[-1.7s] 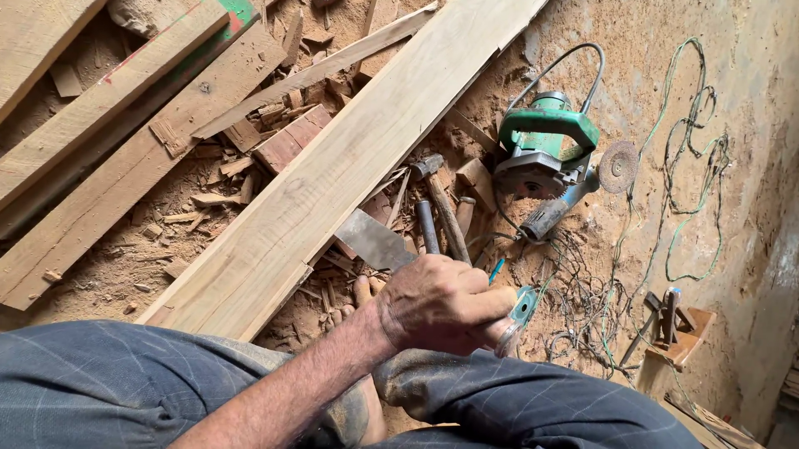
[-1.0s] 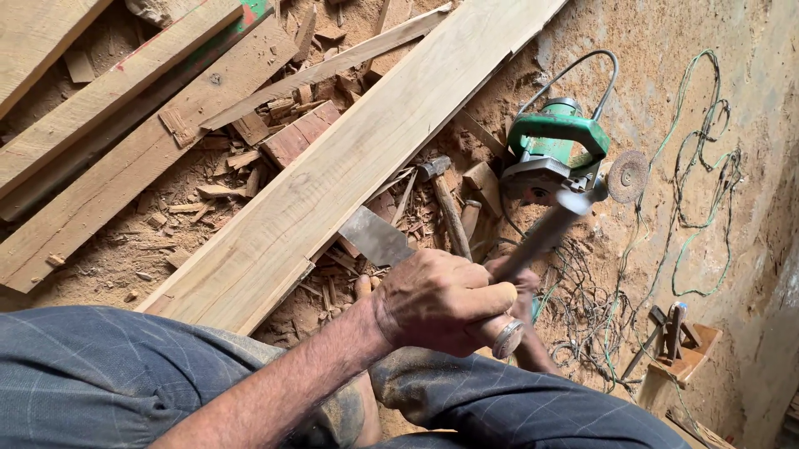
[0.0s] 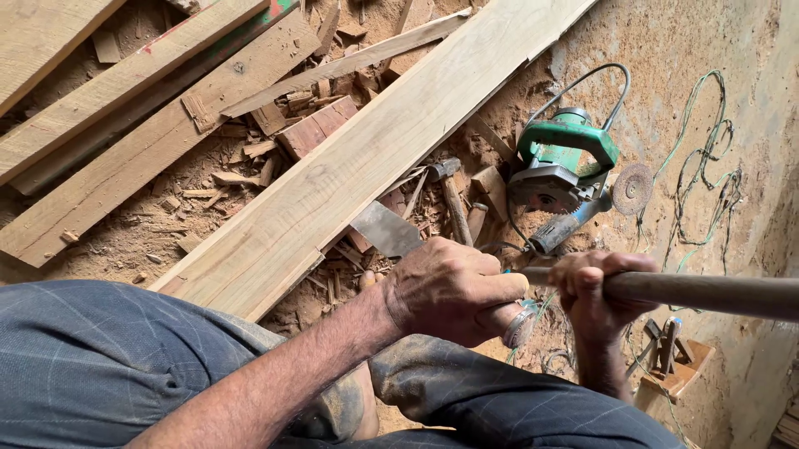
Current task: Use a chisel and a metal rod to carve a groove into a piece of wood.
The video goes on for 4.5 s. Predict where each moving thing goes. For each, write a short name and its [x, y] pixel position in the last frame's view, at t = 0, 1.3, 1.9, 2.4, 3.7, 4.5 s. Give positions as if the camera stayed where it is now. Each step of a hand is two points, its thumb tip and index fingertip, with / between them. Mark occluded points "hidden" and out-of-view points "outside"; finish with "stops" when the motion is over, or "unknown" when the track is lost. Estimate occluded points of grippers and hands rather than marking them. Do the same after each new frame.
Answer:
wide chisel with wooden handle: [422, 253] [410, 251] [448, 258] [435, 260] [417, 232] [409, 227]
thick metal rod: [668, 288] [557, 316] [533, 300] [515, 289] [484, 264] [471, 250]
left hand: [514, 310]/[502, 295] [503, 301]/[503, 286] [473, 313]/[461, 280] [463, 306]/[464, 278] [435, 267]/[451, 229] [455, 245]/[450, 232]
right hand: [589, 270]/[601, 270] [536, 264]/[556, 276] [534, 268]/[538, 257] [523, 265]/[527, 258] [505, 258]/[506, 251] [491, 248]/[495, 241]

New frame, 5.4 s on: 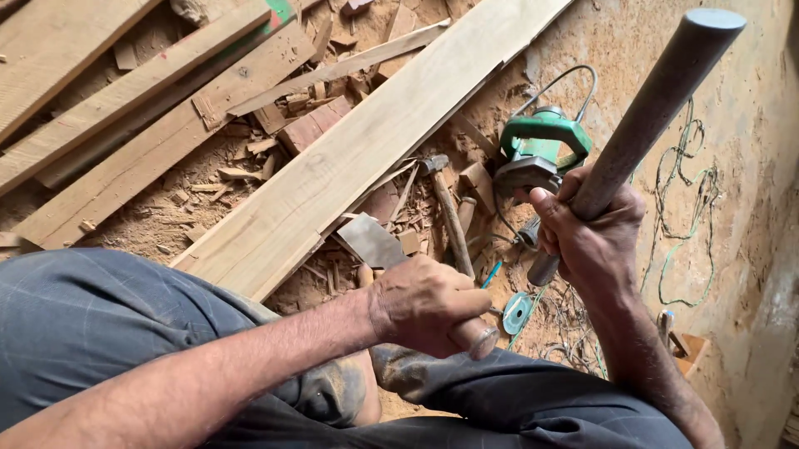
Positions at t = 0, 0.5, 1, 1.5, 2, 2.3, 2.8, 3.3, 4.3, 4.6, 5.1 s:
wide chisel with wooden handle: [407, 271] [401, 259] [399, 256] [390, 255] [390, 254] [386, 255] [378, 260] [415, 265] [409, 251] [411, 253] [403, 246]
thick metal rod: [618, 160] [590, 148] [583, 148] [624, 203] [611, 290] [544, 312] [508, 302] [548, 284] [458, 260] [579, 281] [450, 250]
left hand: [488, 339]/[459, 315] [476, 328]/[457, 302] [472, 316]/[461, 294] [468, 309]/[451, 290] [469, 308]/[449, 292] [466, 312]/[444, 292] [453, 313]/[430, 294] [429, 312]/[432, 292] [428, 297]/[410, 281] [430, 291]/[411, 271] [426, 283]/[401, 262]
right hand: [540, 193]/[557, 192] [519, 189]/[537, 190] [515, 190]/[533, 193] [542, 206]/[549, 214] [528, 234]/[543, 245] [502, 244]/[515, 260] [504, 252]/[510, 253] [507, 247]/[518, 252] [483, 255]/[483, 251] [514, 253]/[527, 254] [483, 251]/[483, 256]

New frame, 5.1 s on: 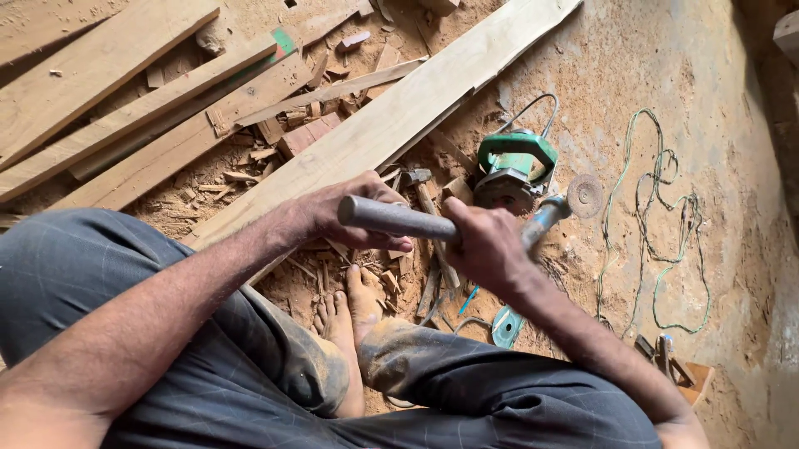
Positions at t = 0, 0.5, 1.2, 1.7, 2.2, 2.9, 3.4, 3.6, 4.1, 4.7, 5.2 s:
wide chisel with wooden handle: [381, 217] [380, 225] [416, 212] [411, 220] [400, 220] [382, 222] [378, 223] [382, 226] [411, 198] [386, 223] [369, 218]
thick metal rod: [427, 226] [459, 237] [514, 187] [545, 190] [512, 228] [470, 222] [448, 234] [454, 239] [511, 189] [538, 220] [618, 214]
left hand: [402, 249]/[380, 233] [402, 267]/[387, 247] [440, 256]/[432, 232] [436, 259]/[423, 235] [419, 255]/[417, 240] [406, 253]/[391, 240] [399, 270]/[395, 255] [405, 266]/[413, 243] [434, 225]/[439, 190] [420, 261]/[390, 245] [402, 253]/[375, 244]
right hand: [458, 227]/[456, 229] [450, 238]/[451, 226] [478, 203]/[490, 215] [485, 200]/[497, 205] [483, 215]/[485, 233] [459, 226]/[455, 208] [453, 235]/[450, 222] [464, 236]/[461, 221] [484, 214]/[495, 219] [479, 218]/[494, 222] [534, 194]/[547, 214]

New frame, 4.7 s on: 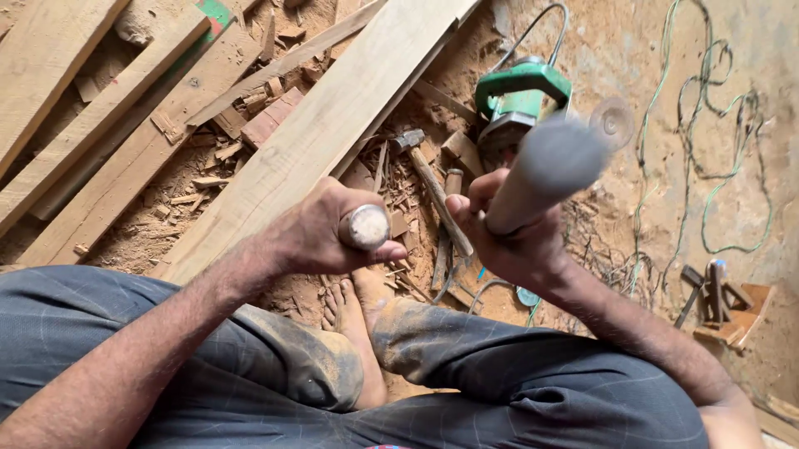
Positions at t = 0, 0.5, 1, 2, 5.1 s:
wide chisel with wooden handle: [357, 224] [339, 221] [336, 221] [345, 221] [142, 92]
thick metal rod: [524, 193] [613, 174] [639, 163] [434, 235] [412, 214]
long pale wooden beam: [305, 151] [305, 151] [305, 151] [305, 151] [401, 100]
left hand: [400, 259]/[366, 246] [381, 252]/[353, 247] [374, 250]/[349, 241] [380, 234]/[372, 234] unknown
right hand: [457, 202]/[473, 203] [510, 167]/[531, 186] [519, 159]/[529, 189] [421, 253]/[428, 239] [419, 94]/[416, 94]

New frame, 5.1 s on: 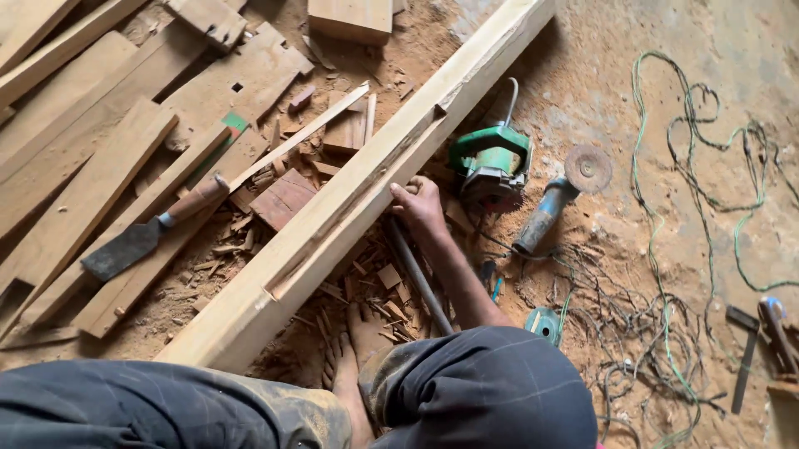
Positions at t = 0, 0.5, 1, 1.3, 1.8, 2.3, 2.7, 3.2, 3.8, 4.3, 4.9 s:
wide chisel with wooden handle: [160, 223] [160, 223] [160, 223] [160, 223] [144, 275] [88, 225] [81, 302] [130, 295] [138, 294] [160, 302] [181, 315]
thick metal rod: [419, 277] [419, 277] [419, 277] [419, 277] [419, 277] [405, 309] [379, 201] [294, 184] [279, 201] [349, 190] [262, 269]
long pale wooden beam: [352, 207] [298, 218] [242, 260] [202, 286] [193, 272] stops
right hand: [390, 184]/[394, 182] [349, 200]/[330, 163] [330, 230]/[304, 205] [332, 260]/[310, 224] [431, 324]/[424, 318] [406, 330]/[411, 332] [359, 235]/[371, 240] [277, 260]/[292, 244] [232, 245]/[252, 242] [293, 243]/[311, 248] [290, 267]/[281, 260]

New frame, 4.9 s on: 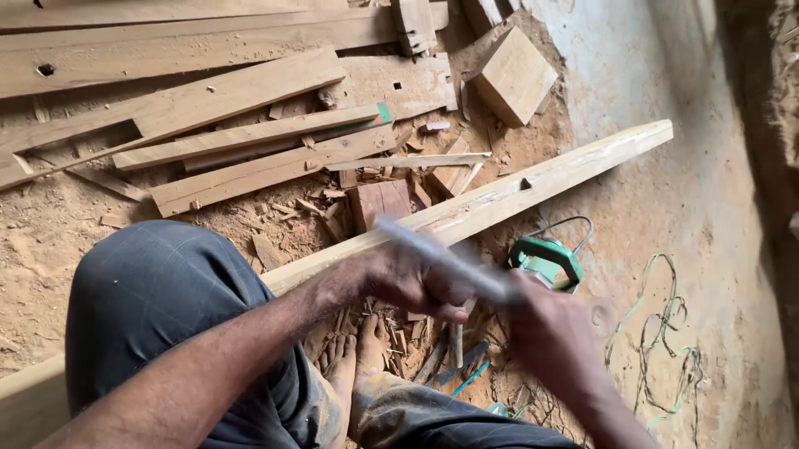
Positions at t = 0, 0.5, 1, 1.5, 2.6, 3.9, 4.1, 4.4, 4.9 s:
wide chisel with wooden handle: [434, 282] [426, 286] [439, 278] [414, 258] [412, 238] [415, 234] [398, 208] [361, 192] [352, 181]
thick metal rod: [472, 274] [461, 282] [484, 261] [585, 246] [502, 250] [600, 209] [595, 205] [572, 190] [518, 102]
left hand: [456, 327]/[446, 304] [452, 323]/[444, 306] [452, 318]/[466, 293] [455, 308]/[459, 283] [449, 261]/[454, 242] [457, 255]/[452, 226] [450, 225]/[442, 195] [399, 137]/[392, 135] [385, 121]/[381, 133]
right hand: [524, 299]/[528, 292] [521, 302]/[523, 290] [512, 292]/[515, 282] [529, 282]/[543, 289] [507, 285]/[517, 276] [531, 268]/[552, 272] [530, 266]/[551, 267] [515, 246]/[528, 241] [486, 105]/[507, 119]

